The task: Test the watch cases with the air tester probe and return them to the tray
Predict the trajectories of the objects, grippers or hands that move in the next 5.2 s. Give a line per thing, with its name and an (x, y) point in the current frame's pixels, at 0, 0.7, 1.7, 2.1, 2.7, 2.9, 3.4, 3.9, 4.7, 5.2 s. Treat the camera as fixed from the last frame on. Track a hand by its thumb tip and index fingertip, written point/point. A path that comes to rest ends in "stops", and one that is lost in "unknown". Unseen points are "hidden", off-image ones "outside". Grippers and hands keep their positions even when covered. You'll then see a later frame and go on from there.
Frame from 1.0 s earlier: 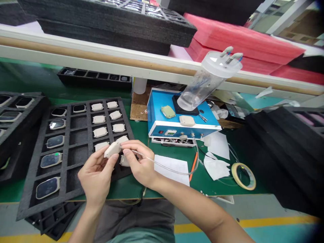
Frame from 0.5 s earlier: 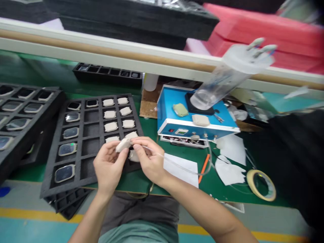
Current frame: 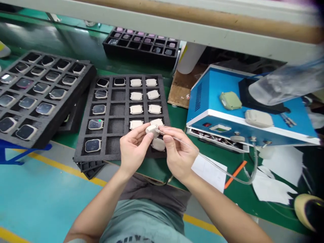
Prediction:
beige watch case: (152, 130) (153, 130) (153, 129) (152, 127) (153, 125) (153, 125) (152, 134) (150, 137) (151, 127) (151, 126)
clear air tester probe tube: (209, 161) (208, 159) (209, 160) (210, 158) (210, 158) (211, 158) (196, 158) (179, 150) (210, 159) (210, 158)
left hand: (157, 133)/(152, 124) (158, 135)/(154, 125) (158, 135)/(154, 124) (159, 132)/(152, 122) (158, 131)/(151, 119) (158, 131)/(151, 120) (156, 138)/(154, 129) (157, 143)/(154, 130) (156, 132)/(149, 121) (157, 131)/(149, 121)
right hand: (164, 136)/(162, 133) (166, 135)/(163, 132) (165, 136)/(161, 133) (165, 132)/(160, 131) (164, 130)/(160, 129) (164, 130)/(160, 129) (160, 138)/(157, 138) (157, 143)/(158, 140) (164, 131)/(158, 130) (164, 130)/(158, 129)

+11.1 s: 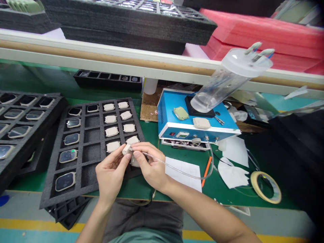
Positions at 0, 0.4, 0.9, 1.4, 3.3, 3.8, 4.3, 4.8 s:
beige watch case: (127, 149) (127, 149) (126, 149) (127, 149) (112, 157) (113, 159) stops
clear air tester probe tube: (175, 169) (175, 169) (175, 169) (176, 170) (183, 194) stops
orange stick tool: (207, 171) (207, 171) (207, 171) (207, 171) hidden (139, 157) (135, 155) (134, 158)
left hand: (132, 154)/(125, 144) (132, 154)/(125, 144) (132, 154)/(125, 144) (131, 152)/(125, 143) (103, 149)/(117, 148) (106, 151)/(117, 151) stops

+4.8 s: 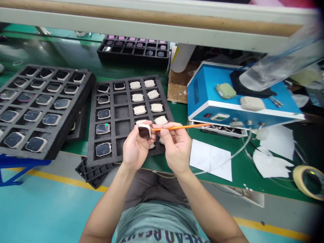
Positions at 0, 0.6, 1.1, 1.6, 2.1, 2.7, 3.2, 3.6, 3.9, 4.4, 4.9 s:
beige watch case: (144, 132) (157, 122) (160, 127) (160, 125) (159, 126) hidden hidden hidden (134, 134) (137, 135) (141, 147)
beige watch case: (151, 143) (151, 143) (151, 143) (151, 143) (151, 143) (151, 143) (151, 143) (151, 145) (152, 139) (158, 134) (159, 141)
clear air tester probe tube: (219, 167) (219, 167) (213, 172) (216, 153) (236, 130) (218, 146) (220, 146) (223, 144) (215, 148) (212, 149) (213, 150)
orange stick tool: (181, 127) (262, 151) (247, 157) stops
left hand: (139, 124)/(152, 123) (161, 121)/(158, 113) (172, 131)/(160, 117) (177, 125)/(159, 117) (169, 125)/(157, 120) (125, 89)/(123, 85) (130, 91)/(129, 87) (151, 148)/(149, 143) (155, 137)/(149, 134) (159, 132)/(151, 130) (162, 143)/(155, 142)
right hand: (163, 128)/(165, 128) (261, 159)/(257, 154) (255, 146)/(239, 147) (187, 159)/(184, 158) (203, 123)/(198, 124) (183, 115)/(171, 114) (198, 111)/(174, 116) (176, 120)/(170, 120) (162, 136)/(159, 133) (163, 137)/(156, 139) (162, 140)/(160, 143)

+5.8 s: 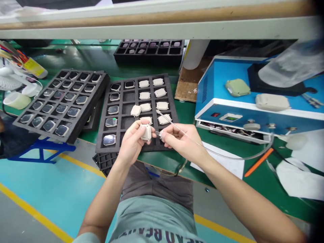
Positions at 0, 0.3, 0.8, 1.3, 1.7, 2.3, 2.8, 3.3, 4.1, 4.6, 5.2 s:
beige watch case: (146, 132) (140, 130) (137, 132) (138, 134) (140, 133) (127, 135) (125, 134) (126, 134) (129, 135) (123, 136) (126, 132)
clear air tester probe tube: (215, 153) (211, 146) (206, 149) (202, 151) (205, 151) (216, 161) (227, 150) (216, 161) (209, 163) (203, 163) (206, 129)
left hand: (149, 126)/(148, 124) (144, 125)/(140, 121) (143, 130)/(142, 123) (147, 133)/(146, 123) (150, 133)/(146, 125) (141, 129)/(137, 125) (134, 128)/(133, 124) (134, 128)/(136, 123) (138, 129)/(142, 124) (134, 127)/(137, 123) (142, 130)/(136, 119)
right hand: (161, 134)/(162, 139) (165, 133)/(163, 138) (151, 132)/(147, 133) (151, 134)/(148, 135) (153, 133)/(153, 135) (158, 127)/(158, 128) (160, 123)/(161, 126) (149, 134)/(156, 135) (139, 136)/(146, 131) (153, 132)/(161, 122) (221, 131)/(220, 131)

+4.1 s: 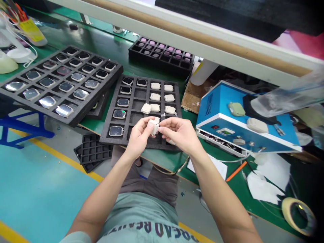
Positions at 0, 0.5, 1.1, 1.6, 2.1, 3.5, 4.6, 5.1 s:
beige watch case: (153, 126) (147, 125) (150, 122) (170, 118) stops
clear air tester probe tube: (220, 161) (215, 160) (218, 133) (222, 135) (218, 137) (219, 137) (221, 143) (221, 142)
left hand: (156, 123)/(155, 119) (152, 120)/(150, 118) (158, 124)/(151, 114) (173, 122)/(169, 115) (174, 122)/(172, 115) stops
right hand: (155, 130)/(158, 127) (170, 128)/(177, 121) (232, 136)/(229, 136) (195, 119)/(191, 116) (187, 123)/(187, 119) (188, 122)/(185, 120) (184, 124)/(181, 123) (184, 122)/(181, 121)

